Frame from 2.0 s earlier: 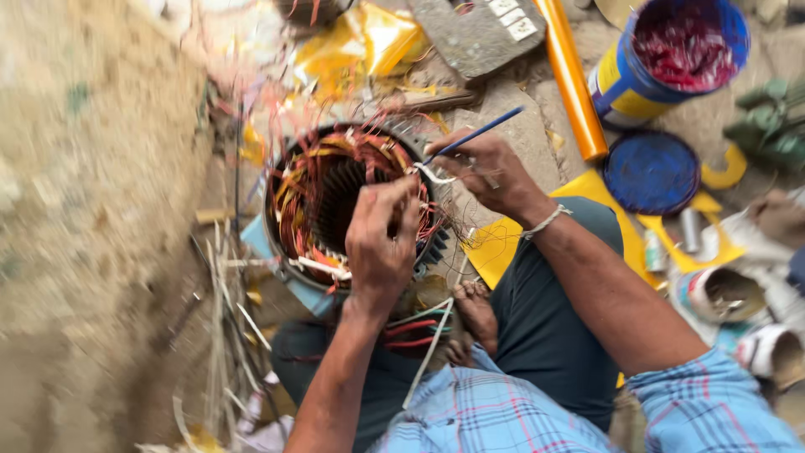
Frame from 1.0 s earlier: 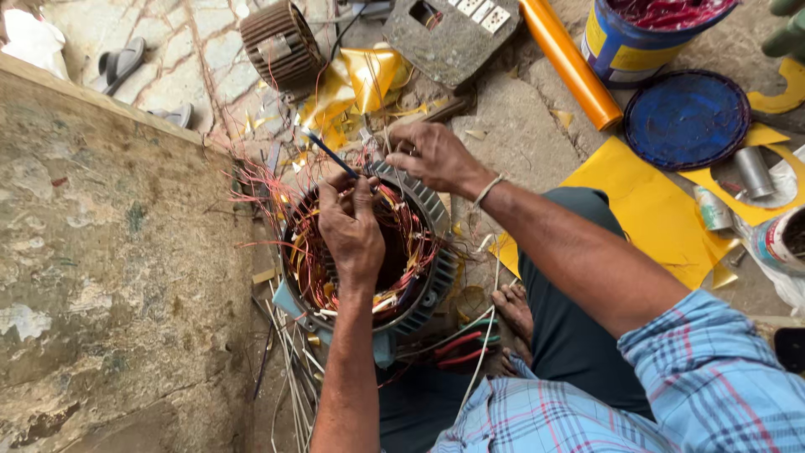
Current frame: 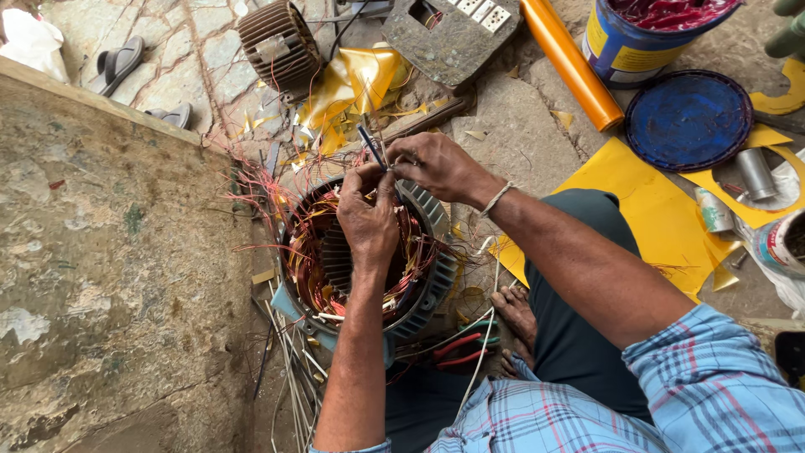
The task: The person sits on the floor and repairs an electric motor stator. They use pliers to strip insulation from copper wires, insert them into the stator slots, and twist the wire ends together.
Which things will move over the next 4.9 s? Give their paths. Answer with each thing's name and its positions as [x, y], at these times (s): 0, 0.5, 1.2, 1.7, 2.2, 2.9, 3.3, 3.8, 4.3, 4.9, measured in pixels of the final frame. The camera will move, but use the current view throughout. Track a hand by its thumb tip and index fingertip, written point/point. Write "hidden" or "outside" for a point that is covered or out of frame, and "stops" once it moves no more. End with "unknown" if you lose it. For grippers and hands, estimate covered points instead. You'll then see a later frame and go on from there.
blue insulating sleeve: [372, 148] [360, 144] [366, 140] [361, 143] [319, 298] [366, 444] [406, 433] [416, 396] [435, 328] [450, 120]
left hand: [392, 176]/[384, 170] [381, 168]/[373, 162] [380, 163]/[372, 153] [375, 164]/[374, 156] [320, 335]/[326, 324] [352, 450]/[355, 441] [392, 431]/[398, 426] [366, 415]/[372, 405] [352, 315]/[350, 290] [384, 167]/[365, 135]
right hand: [394, 171]/[389, 168] [392, 180]/[393, 174] [393, 182]/[391, 169] [392, 169]/[391, 161] [434, 346]/[404, 320] outside/[380, 441] outside/[409, 441] [420, 410]/[403, 382] [402, 339]/[404, 345] [431, 132]/[423, 127]

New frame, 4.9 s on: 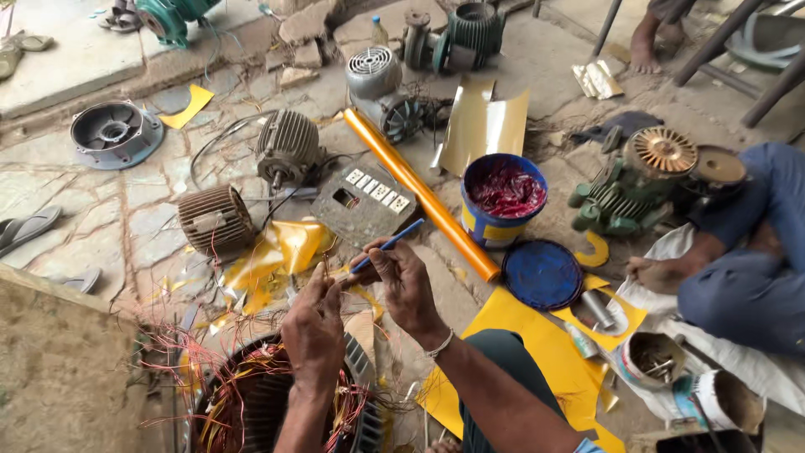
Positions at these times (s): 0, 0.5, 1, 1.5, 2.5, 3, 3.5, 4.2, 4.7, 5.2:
blue insulating sleeve: [387, 245] [402, 234] [404, 232] [395, 238] [355, 253] [336, 261] [334, 268] [340, 314] [338, 314] [350, 321]
left hand: [337, 281]/[321, 258] [360, 267]/[360, 251] [365, 272]/[366, 253] [366, 277]/[367, 263] [340, 309]/[339, 303] [346, 314]/[343, 309] [345, 314]/[344, 309] [309, 335]/[309, 320] [340, 386]/[338, 372] [360, 402]/[355, 388]
right hand: [375, 253]/[368, 251] [382, 248]/[377, 239] [386, 246]/[380, 239] [378, 255]/[374, 246] [341, 293]/[343, 289] [342, 288]/[350, 287] [343, 297]/[349, 295] [329, 298]/[337, 292] [326, 299]/[329, 294] [403, 352]/[395, 345]

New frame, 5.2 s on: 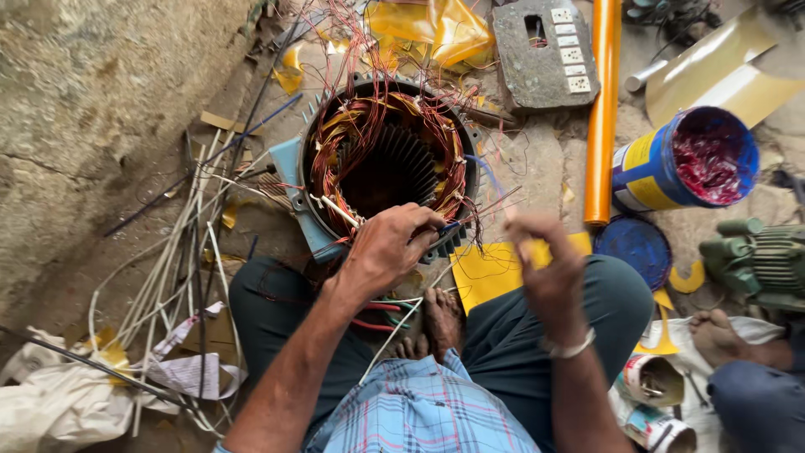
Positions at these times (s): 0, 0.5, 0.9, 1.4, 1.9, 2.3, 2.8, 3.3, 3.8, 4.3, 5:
bunch of copper wire ends: [484, 209] [480, 227] [474, 238] [475, 230] [475, 230] [473, 232] [473, 231] [482, 222] [481, 223] [489, 219] [487, 219]
left hand: [434, 238]/[438, 223] [442, 227]/[484, 204] [459, 212]/[457, 208] [453, 216]/[467, 211] [452, 221]/[469, 212] [456, 233]/[472, 214] [456, 232]/[469, 217] [462, 203]/[460, 204] [468, 234]/[471, 217] [462, 214]/[478, 213] [468, 224]/[472, 221]
right hand: [513, 234]/[514, 223] [463, 287]/[460, 266] [483, 274]/[479, 256] [490, 244]/[475, 219] [488, 246]/[476, 216] [481, 245]/[470, 214] [483, 246]/[473, 218] [486, 215]/[479, 229] [487, 219]/[484, 231] [491, 213]/[480, 232] [497, 213]/[488, 225]

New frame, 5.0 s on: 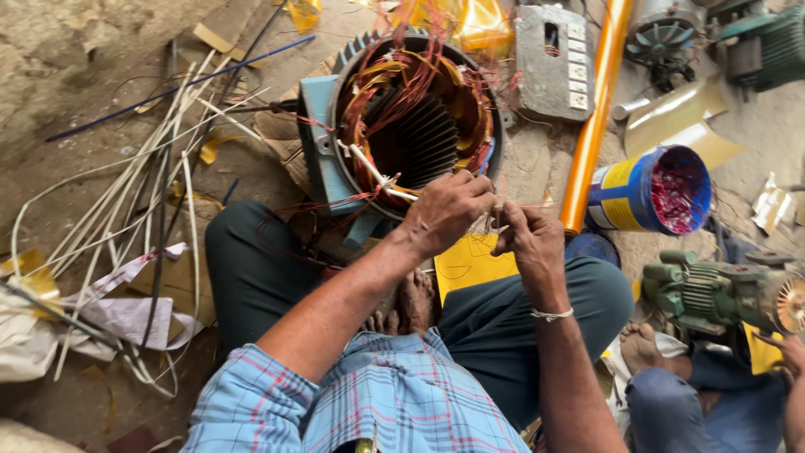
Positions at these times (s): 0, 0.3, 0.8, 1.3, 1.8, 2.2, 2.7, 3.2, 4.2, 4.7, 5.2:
right hand: [510, 203]/[496, 214] [506, 204]/[489, 220] [510, 208]/[495, 223] [521, 222]/[523, 206] [508, 215]/[491, 228] [501, 240]/[509, 209] [505, 230]/[497, 251] [508, 222]/[492, 224] [507, 228]/[501, 220] [500, 233]/[495, 228] [498, 245]/[518, 221]

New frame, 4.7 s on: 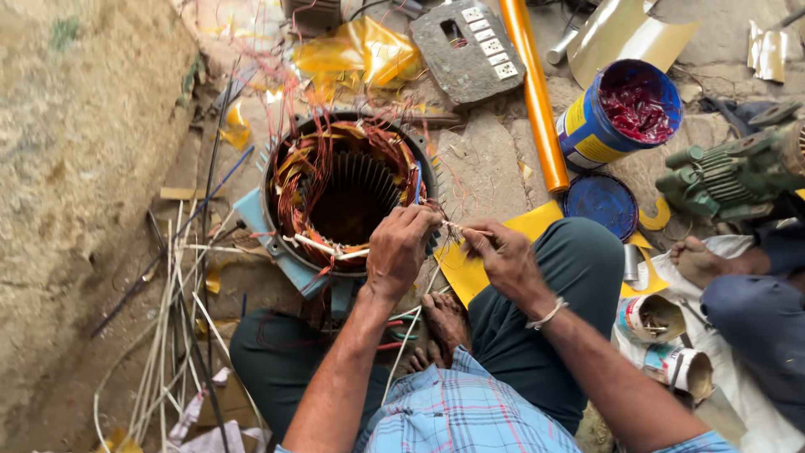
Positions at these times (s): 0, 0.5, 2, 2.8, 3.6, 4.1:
bunch of copper wire ends: [455, 226] [453, 231] [447, 221] [438, 198] [495, 202] hidden
left hand: [432, 230]/[434, 221] [435, 231]/[436, 224] [420, 231]/[427, 217] [417, 224]/[416, 206] [466, 225]/[466, 211] [430, 234]/[429, 222]
right hand: [469, 239]/[465, 234] [465, 255]/[470, 227] [461, 232]/[478, 227] [463, 261]/[464, 247] [365, 345]/[362, 337] [390, 330]/[386, 316]

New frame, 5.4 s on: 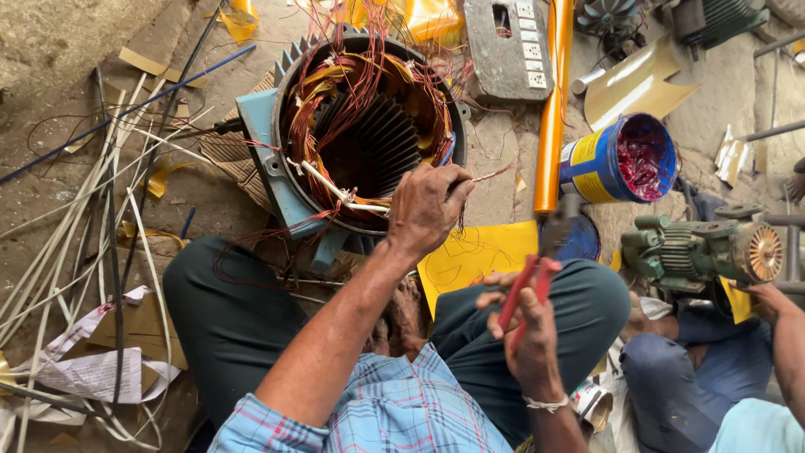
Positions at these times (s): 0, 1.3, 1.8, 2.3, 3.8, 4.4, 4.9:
red-handled pliers: [538, 274] [497, 237] [498, 229] [499, 229] [504, 226] [532, 260] [704, 326]
bunch of copper wire ends: [487, 176] [489, 185] [492, 186] [497, 183] [483, 175] [520, 225] [505, 207]
left hand: [474, 186]/[469, 184] [479, 195]/[472, 190] [476, 209]/[474, 190] [480, 197]/[473, 191] [516, 156]/[501, 160] [522, 227]/[516, 223] [499, 214]/[510, 193]
right hand: [532, 293]/[505, 281] [488, 270]/[493, 247] [491, 254]/[501, 243] [490, 248]/[501, 228] [490, 245]/[499, 228] [486, 268]/[486, 253] [661, 306]/[642, 308]

